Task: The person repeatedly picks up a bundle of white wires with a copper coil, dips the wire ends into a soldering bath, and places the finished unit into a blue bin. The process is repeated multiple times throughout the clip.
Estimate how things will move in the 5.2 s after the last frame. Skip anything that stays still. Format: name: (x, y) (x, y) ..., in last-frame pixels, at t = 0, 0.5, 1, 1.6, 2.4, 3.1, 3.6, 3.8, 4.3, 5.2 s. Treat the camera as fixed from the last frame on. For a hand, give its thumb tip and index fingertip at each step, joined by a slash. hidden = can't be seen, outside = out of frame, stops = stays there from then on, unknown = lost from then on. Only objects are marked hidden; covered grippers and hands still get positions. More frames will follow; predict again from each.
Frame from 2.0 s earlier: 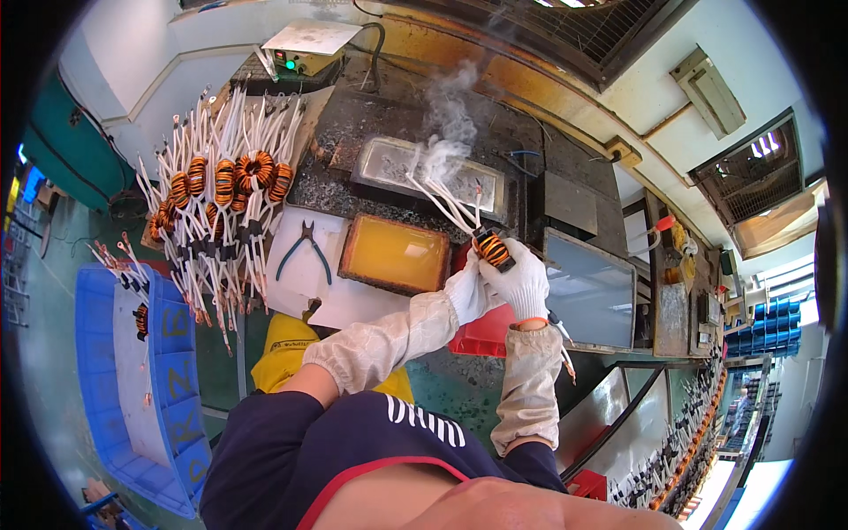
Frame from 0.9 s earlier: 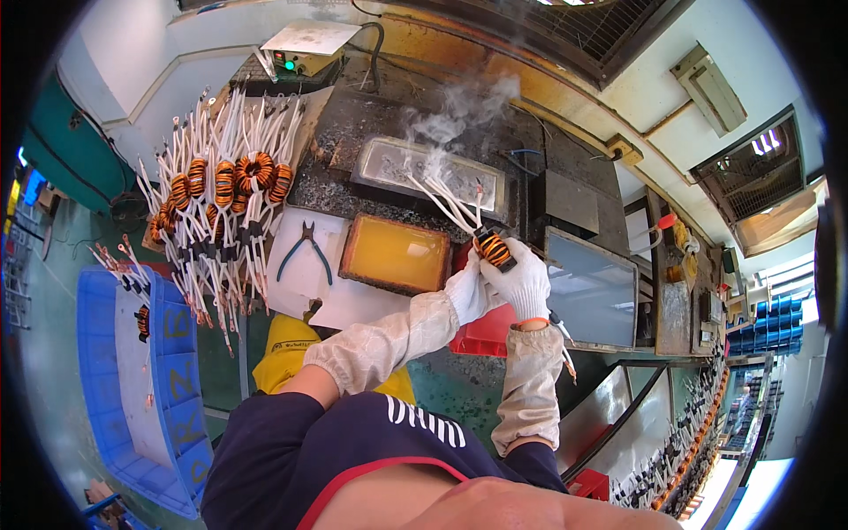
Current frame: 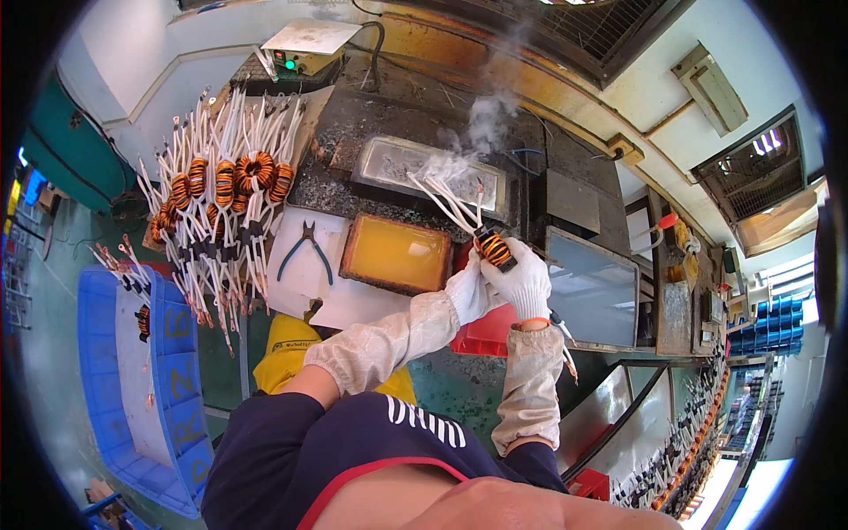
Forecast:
copper coil with white wires: (494, 249) (497, 254) (512, 271) (522, 259) (520, 247) stops
left hand: (475, 250)/(505, 252) (486, 260)/(506, 259) (496, 272)/(510, 272) (494, 264)/(506, 254) (495, 256)/(505, 243) unknown
right hand: (486, 265)/(503, 242) (488, 267)/(507, 245) (506, 284)/(522, 261) (525, 262)/(524, 247) (533, 245)/(521, 239) stops

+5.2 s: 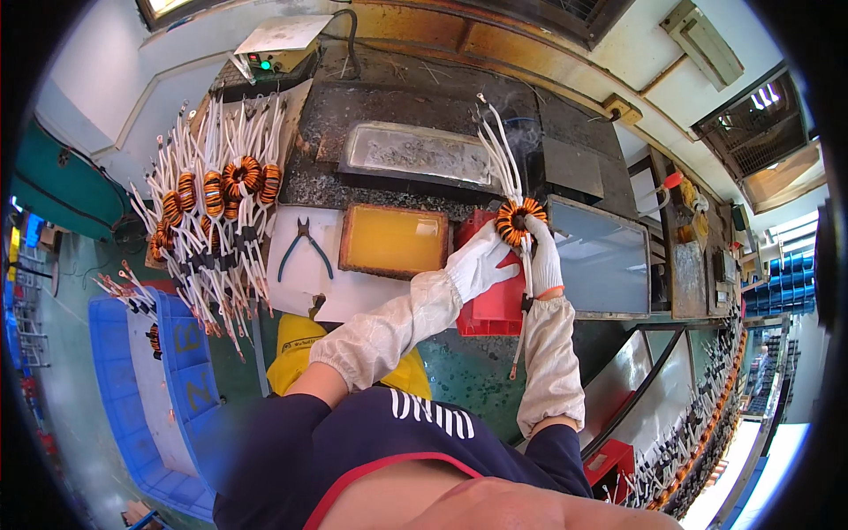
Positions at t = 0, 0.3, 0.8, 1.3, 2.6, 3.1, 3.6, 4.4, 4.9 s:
copper coil with white wires: (521, 221) (521, 222) (522, 224) (541, 227) (187, 199) (191, 182) (201, 185) stops
left hand: (495, 230)/(509, 218) (495, 230)/(510, 217) (493, 232)/(507, 218) (513, 228)/(529, 224) (189, 189)/(189, 180) (198, 172)/(192, 172) (211, 180)/(198, 189) (202, 216)/(184, 212) (127, 319)/(127, 315)
right hand: (534, 219)/(522, 213) (535, 219)/(522, 213) (535, 221)/(522, 214) (552, 228)/(543, 219) (477, 246)/(478, 237) stops

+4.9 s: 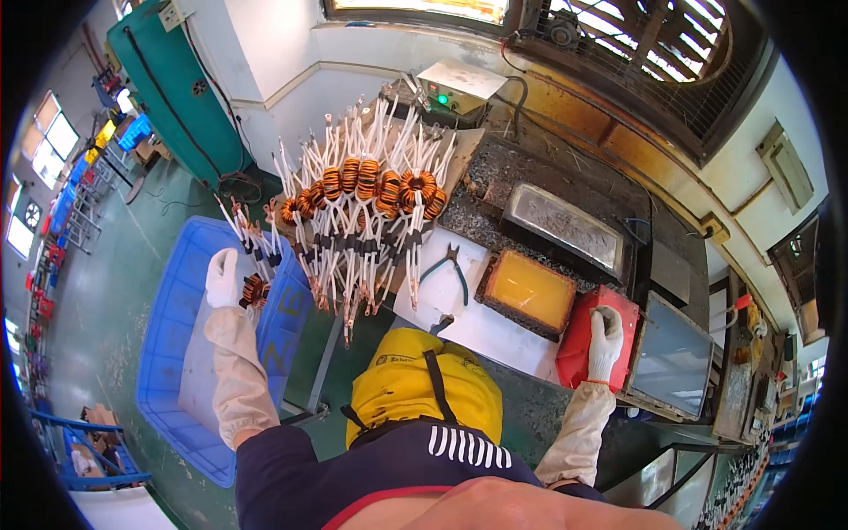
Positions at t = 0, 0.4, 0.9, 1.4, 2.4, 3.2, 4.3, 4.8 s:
copper coil with white wires: (253, 290) (253, 290) (250, 293) (251, 287) (245, 295) (188, 278) (479, 379) (465, 396)
left hand: (234, 253)/(233, 250) (226, 286)/(228, 288) (241, 298)/(243, 300) (251, 297)/(254, 297) (240, 297)/(248, 300) (185, 279)/(191, 284) (473, 384)/(469, 376) (424, 309)/(442, 329)
right hand: (599, 316)/(599, 310) (601, 313)/(602, 308) (607, 311)/(607, 305) (604, 313)/(605, 308) (605, 311)/(605, 306) (588, 306)/(588, 297) (463, 389)/(474, 367) (465, 414)/(465, 383)

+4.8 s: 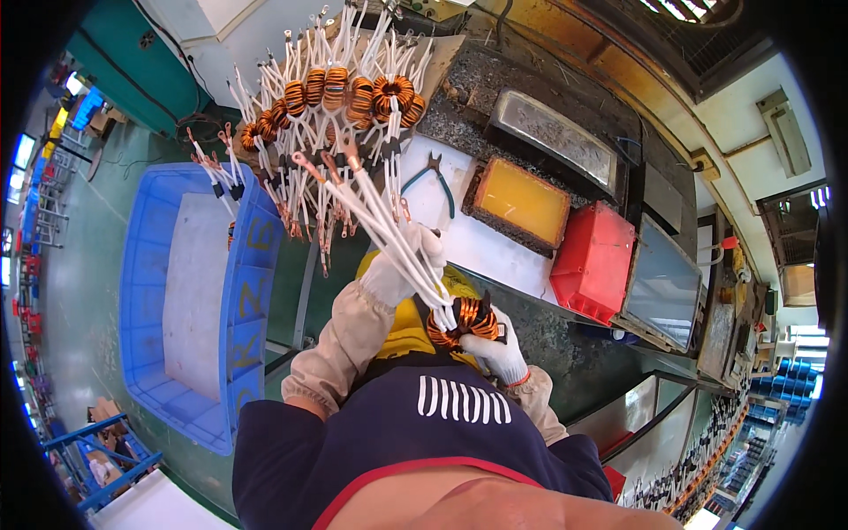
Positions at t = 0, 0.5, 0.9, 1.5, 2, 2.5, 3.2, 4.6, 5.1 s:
copper coil with white wires: (465, 323) (465, 331) (468, 330) (475, 324) (478, 321) (479, 321) (490, 317) (561, 331) (546, 329)
left hand: (409, 225)/(430, 246) (401, 226)/(417, 245) (401, 226)/(409, 244) (358, 233)/(380, 229) (354, 228)/(375, 230) (332, 220)/(360, 213) (343, 209)/(375, 210) (513, 245)/(531, 240) (507, 234)/(518, 235)
right hand: (462, 341)/(459, 305) (456, 342)/(464, 318) (458, 340)/(466, 321) (464, 335)/(474, 315) (470, 332)/(475, 313) (468, 331)/(474, 313) (479, 330)/(482, 300) (546, 345)/(557, 319) (532, 344)/(543, 317)

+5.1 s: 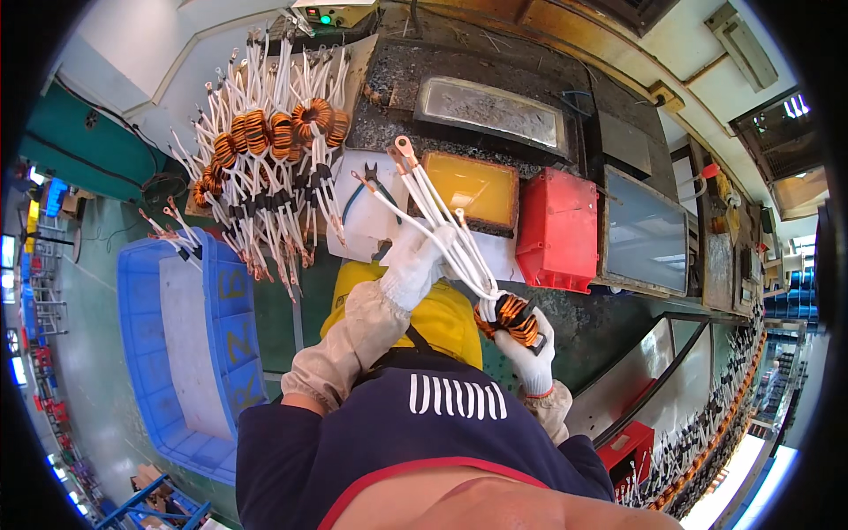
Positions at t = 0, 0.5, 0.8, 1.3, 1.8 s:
copper coil with white wires: (509, 318) (517, 320) (517, 319) (537, 309) (545, 293)
left hand: (444, 233)/(458, 231) (444, 239)/(459, 224) (465, 236)/(472, 229) (481, 247)/(491, 238) (495, 241)/(509, 237)
right hand: (500, 335)/(507, 305) (512, 327)/(527, 308) (520, 325)/(533, 308) (539, 321)/(551, 301) (553, 307)/(559, 282)

